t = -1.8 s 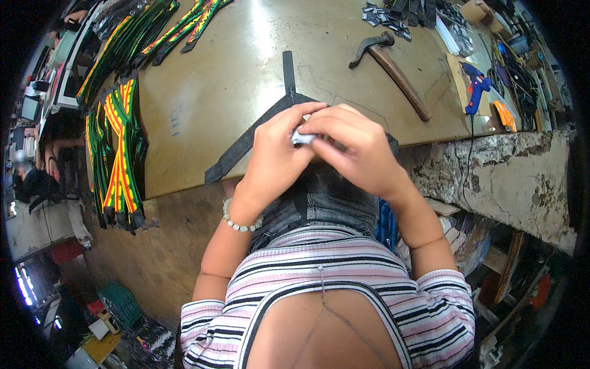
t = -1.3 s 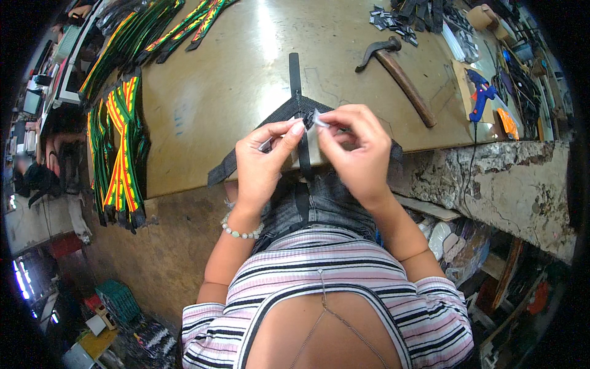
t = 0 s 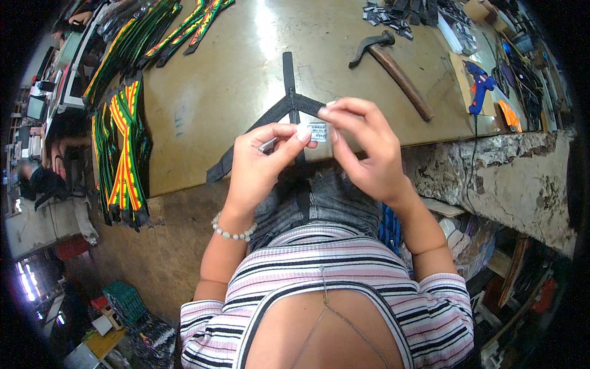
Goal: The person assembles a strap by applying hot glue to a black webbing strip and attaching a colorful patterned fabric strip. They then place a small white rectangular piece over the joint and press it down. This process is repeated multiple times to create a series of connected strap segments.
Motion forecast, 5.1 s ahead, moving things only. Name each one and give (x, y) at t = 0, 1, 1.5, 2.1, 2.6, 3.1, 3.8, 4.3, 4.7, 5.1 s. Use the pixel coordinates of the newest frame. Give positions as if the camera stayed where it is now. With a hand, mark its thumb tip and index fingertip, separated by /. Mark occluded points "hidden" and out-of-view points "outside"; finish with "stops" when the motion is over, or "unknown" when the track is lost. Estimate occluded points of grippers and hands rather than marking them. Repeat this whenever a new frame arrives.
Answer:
wooden-handled hammer: (395, 70) (395, 70) (395, 70) (395, 70) (395, 70) (395, 70) (324, 111) (377, 72) (368, 72) (368, 72)
black Y-shaped strap assembly: (292, 101) (292, 99) (292, 97) (291, 98) (292, 100) (293, 104) (283, 115) (285, 116) (278, 111) outside
bunch of small white labels: (268, 145) (273, 112) (267, 107) (269, 110) (271, 112) hidden hidden hidden hidden (274, 155)
small white printed label: (318, 133) (297, 103) (298, 103) (298, 102) (297, 106) (297, 110) (297, 110) (296, 117) (288, 112) outside
left hand: (304, 133)/(307, 133) (294, 106)/(282, 111) (288, 103)/(273, 102) (287, 113)/(281, 105) (291, 108)/(277, 105) (292, 111)/(291, 98) (247, 102)/(246, 101) (303, 119)/(274, 109) (263, 110)/(262, 103) (293, 138)/(289, 134)
right hand: (331, 136)/(329, 111) (301, 104)/(315, 105) (301, 107)/(315, 109) (304, 107)/(315, 108) (299, 88)/(292, 82) (300, 62)/(298, 55) (324, 137)/(342, 130) (382, 86)/(391, 77) (299, 126)/(301, 108) outside

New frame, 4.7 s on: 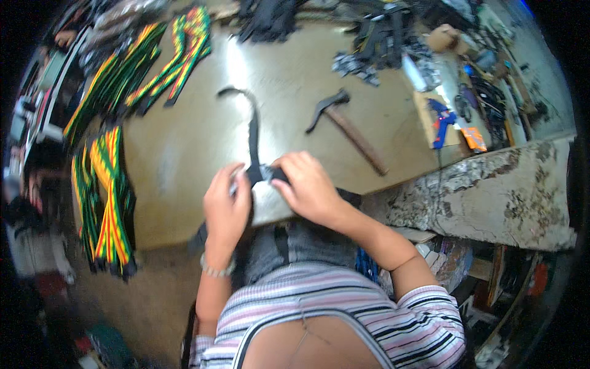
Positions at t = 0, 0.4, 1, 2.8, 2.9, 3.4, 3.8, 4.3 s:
blue hot glue gun: (442, 120) (442, 120) (442, 120) (442, 120) (442, 120) (442, 120) (450, 111) (327, 116)
black Y-shaped strap assembly: (257, 173) outside hidden hidden hidden hidden hidden hidden
black webbing strip: hidden hidden hidden (257, 139) (257, 139) (254, 145) (250, 145) (250, 149)
bunch of small white labels: hidden (255, 212) (250, 209) hidden hidden hidden (256, 239) (254, 237)
small white printed label: (266, 173) outside hidden hidden hidden hidden hidden hidden
left hand: (243, 171)/(241, 163) (271, 195)/(267, 192) (264, 194)/(257, 199) (270, 205)/(266, 203) (270, 207)/(266, 204) (271, 225)/(268, 216) stops
right hand: (276, 183)/(277, 166) outside (287, 28)/(295, 28) (241, 75)/(251, 66) (239, 74)/(249, 66) (439, 106)/(461, 119) (448, 111)/(460, 117) (333, 123)/(338, 114)

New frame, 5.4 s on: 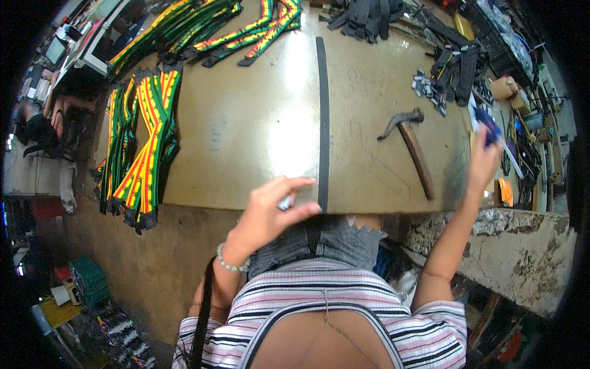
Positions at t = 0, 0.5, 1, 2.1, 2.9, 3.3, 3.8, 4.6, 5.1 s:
blue hot glue gun: (489, 127) (495, 168) (495, 168) (495, 168) (495, 168) (498, 142) (369, 117) (394, 148) (487, 176)
colorful leaf-patterned V-shaped strap: hidden (290, 25) (321, 28) (324, 133) (324, 132) (325, 133) (325, 134) (325, 133) (324, 145)
bunch of small white labels: (286, 201) (279, 171) (268, 123) hidden hidden hidden (300, 147) (299, 147) (297, 163)
left hand: (309, 200)/(304, 185) (268, 53)/(256, 53) (307, 94)/(299, 67) (316, 142)/(304, 135) (310, 142)/(314, 131) (309, 141)/(309, 130) (314, 141)/(311, 132) (310, 141)/(309, 130) (308, 155)/(307, 145)
right hand: (478, 130)/(480, 133) (458, 134)/(445, 139) (346, 48)/(327, 48) (333, 137)/(334, 131) (475, 151)/(481, 159) (487, 135)/(495, 142) (361, 122)/(378, 106) (395, 157)/(393, 142) (481, 145)/(480, 145)

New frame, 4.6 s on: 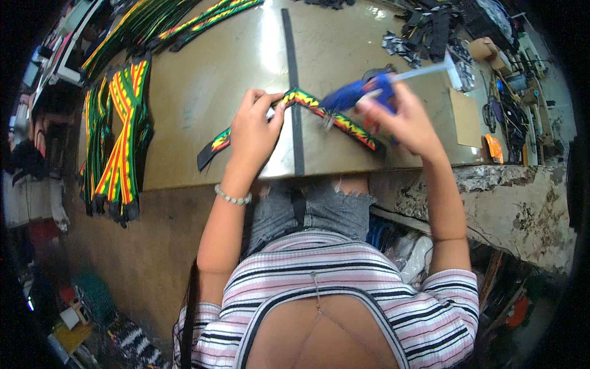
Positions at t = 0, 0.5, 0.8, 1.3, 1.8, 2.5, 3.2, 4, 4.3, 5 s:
blue hot glue gun: (364, 94) (472, 120) stops
wooden-handled hammer: (392, 111) (392, 111) (392, 111) (392, 111) (392, 111) (392, 111) (392, 111) (392, 111) (392, 100) (348, 142)
black webbing strip: (294, 83) (294, 83) (294, 83) (294, 83) (294, 83) (300, 118) (299, 111) (299, 107) (298, 106) (297, 102)
colorful leaf-patterned V-shaped strap: (295, 96) (296, 107) (296, 115) (300, 131) stops
bunch of small white labels: (271, 113) (270, 129) (269, 139) (275, 155) hidden hidden (277, 138) hidden hidden hidden
small black-and-white folded tag: hidden hidden (414, 69) (374, 113) (305, 131) (306, 134) (307, 137) (307, 134) (308, 133) hidden
left hand: (281, 106)/(279, 96) (281, 120)/(279, 111) (280, 129)/(279, 117) (286, 144)/(284, 131) (279, 170)/(284, 152) (295, 149)/(291, 140) (296, 141)/(283, 130) (301, 142)/(300, 122) (284, 143)/(282, 123) (278, 148)/(275, 138)
right hand: (369, 108)/(366, 97) (462, 100)/(462, 101) (414, 70)/(416, 66) (377, 117)/(373, 108) (308, 136)/(311, 129) (308, 135)/(311, 129) (295, 108)/(305, 113) (327, 153)/(317, 138) (387, 100)/(400, 105) (339, 150)/(358, 148)

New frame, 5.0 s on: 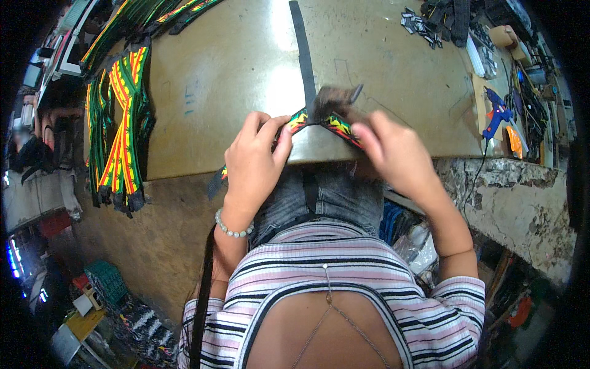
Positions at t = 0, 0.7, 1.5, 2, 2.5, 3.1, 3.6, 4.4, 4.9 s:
blue hot glue gun: (498, 113) (498, 113) (498, 113) (498, 113) (497, 112) (378, 76) (375, 102) (497, 107) (497, 107)
wooden-handled hammer: (365, 126) (416, 79) stops
black webbing strip: (309, 81) (334, 73) (316, 108) (322, 119) (319, 127) (322, 121) (322, 125) (324, 113) (324, 113)
colorful leaf-patterned V-shaped strap: (313, 116) (316, 97) (317, 104) (322, 107) (320, 108) (322, 97) stops
bunch of small white labels: hidden (291, 142) (296, 112) hidden hidden hidden hidden (293, 126) (300, 133)
left hand: (288, 131)/(284, 120) (311, 124)/(301, 123) (308, 103)/(301, 100) (308, 110)/(320, 98) (301, 119)/(303, 108) (303, 116)/(303, 107) (303, 115)/(304, 109) (279, 94)/(285, 62) (308, 107)/(292, 68)
right hand: (355, 134)/(376, 133) (311, 99)/(310, 112) (325, 110)/(317, 92) (334, 155)/(326, 138) (495, 111)/(507, 121) (368, 89)/(384, 63) (366, 117)/(380, 91) (430, 106)/(415, 102) (326, 112)/(316, 112)

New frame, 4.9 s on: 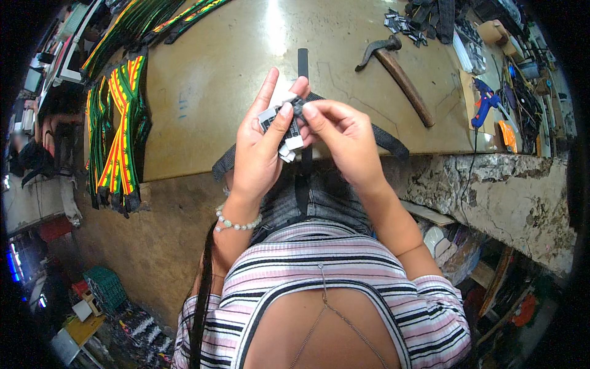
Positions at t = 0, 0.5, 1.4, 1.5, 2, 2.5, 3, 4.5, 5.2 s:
wooden-handled hammer: (400, 77) (400, 77) (400, 77) (400, 77) (400, 77) (400, 77) (400, 77) (398, 75) (350, 97)
black webbing strip: (303, 72) (303, 72) (303, 72) (303, 72) (303, 72) (303, 72) (301, 124) (299, 59) (301, 60)
bunch of small white labels: (282, 132) (275, 163) (274, 140) (274, 141) (273, 134) (277, 108) (280, 109) hidden (281, 110)
small white printed label: (297, 106) (316, 129) (317, 128) (316, 129) (311, 122) (302, 101) (303, 100) hidden hidden
left hand: (288, 106)/(274, 71) (292, 124)/(299, 118) (309, 133)/(309, 127) (310, 133)/(310, 127) (301, 123)/(298, 122) (297, 103)/(286, 98) (295, 105)/(289, 101) (300, 103)/(302, 90) (294, 105)/(285, 91)
right hand: (305, 111)/(298, 111) (325, 132)/(317, 122) (325, 131)/(320, 122) (323, 133)/(318, 124) (316, 120)/(311, 115) (307, 101)/(316, 100) (321, 163)/(314, 146) (392, 73)/(408, 68) (354, 108)/(366, 113)

